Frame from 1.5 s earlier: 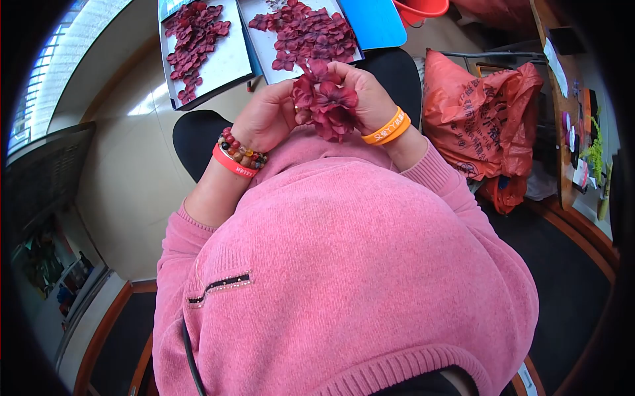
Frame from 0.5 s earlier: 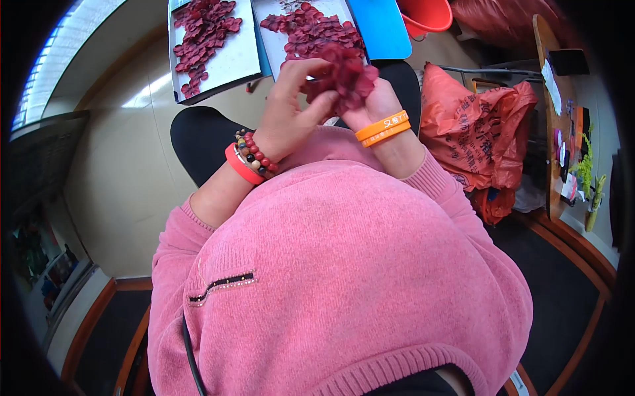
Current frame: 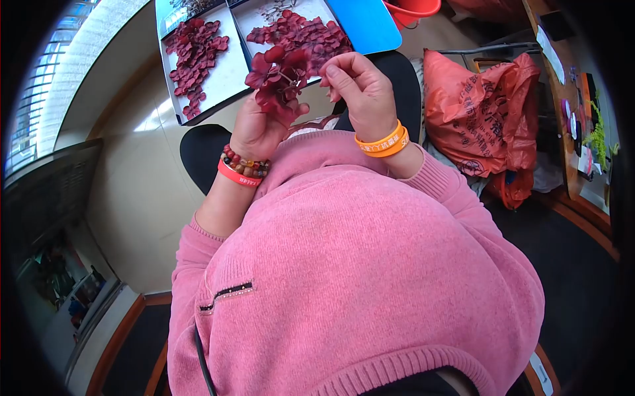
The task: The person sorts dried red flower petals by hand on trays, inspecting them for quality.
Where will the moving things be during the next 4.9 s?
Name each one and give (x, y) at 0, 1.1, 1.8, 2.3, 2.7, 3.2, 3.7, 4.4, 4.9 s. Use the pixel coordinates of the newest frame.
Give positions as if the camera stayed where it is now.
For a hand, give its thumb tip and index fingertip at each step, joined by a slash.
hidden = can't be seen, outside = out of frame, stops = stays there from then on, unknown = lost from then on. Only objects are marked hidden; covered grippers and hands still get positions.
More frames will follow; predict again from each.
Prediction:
dark red flower cluster: (279, 81) (298, 92) (283, 78) (290, 63) (297, 70) (293, 79) (374, 14) hidden hidden
left hand: (273, 84)/(286, 77) (296, 101)/(291, 82) (270, 94)/(263, 80) (281, 78)/(275, 65) (278, 74)/(276, 58) (275, 92)/(264, 69) (269, 88)/(262, 74) (250, 85)/(253, 84) (267, 39)/(263, 30)
right hand: (330, 68)/(324, 70) (298, 77)/(293, 78) (314, 79)/(309, 57) (306, 68)/(308, 50) (299, 59)/(298, 53) (311, 61)/(294, 58) (387, 10)/(379, 1) (287, 9)/(283, 3) (285, 10)/(286, 13)

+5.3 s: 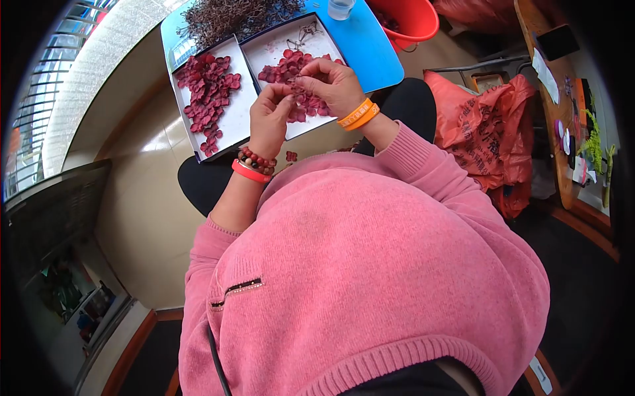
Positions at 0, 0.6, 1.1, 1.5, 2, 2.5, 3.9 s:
small branched stem with red petals: (297, 87) (297, 124) (295, 133) (303, 140) (312, 137) (319, 132) (318, 109)
left hand: (292, 95)/(293, 92) (277, 114)/(298, 123) (281, 124)/(296, 132) (291, 130)/(295, 137) (303, 136)/(303, 140) (311, 128)/(309, 130) (288, 100)/(284, 98)
right hand: (298, 81)/(302, 78) (301, 115)/(310, 112) (299, 127)/(308, 126) (299, 143)/(302, 136) (306, 135)/(310, 136) (313, 127)/(314, 129) (319, 111)/(321, 112)

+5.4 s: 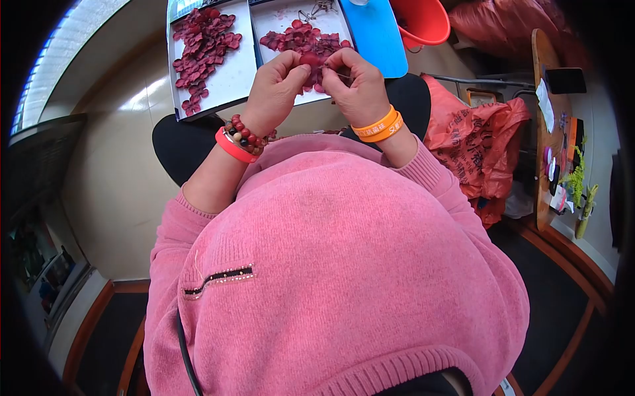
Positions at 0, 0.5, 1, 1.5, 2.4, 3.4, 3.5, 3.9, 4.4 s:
small branched stem with red petals: (316, 71) (315, 71) (316, 71) (323, 79) (321, 86) (322, 79) (322, 79) (319, 79) (314, 81)
left hand: (307, 67)/(314, 70) (309, 67)/(314, 71) (310, 71)/(311, 74) (315, 80)/(320, 78) (309, 92)/(313, 82) (309, 88)/(315, 79) (308, 90)/(316, 82) (313, 87)/(314, 78) (313, 74)/(303, 59)

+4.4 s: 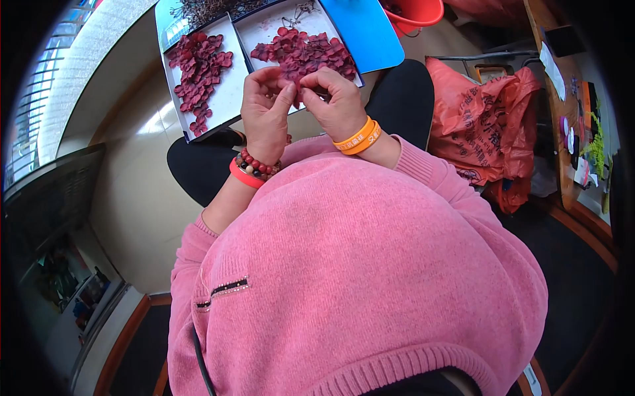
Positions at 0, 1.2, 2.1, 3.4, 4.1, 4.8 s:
small branched stem with red petals: (296, 89) (295, 105) (302, 99) (308, 110) (301, 104) (302, 105)
left hand: (292, 84)/(280, 70) (290, 92)/(299, 97) (292, 89)/(291, 86) (297, 103)/(297, 97) (293, 104)/(288, 101) (292, 102)/(297, 102)
right hand: (302, 92)/(302, 87) (300, 95)/(303, 93) (300, 87)/(297, 89) (304, 91)/(304, 98) (300, 92)/(295, 100) (301, 91)/(302, 100)

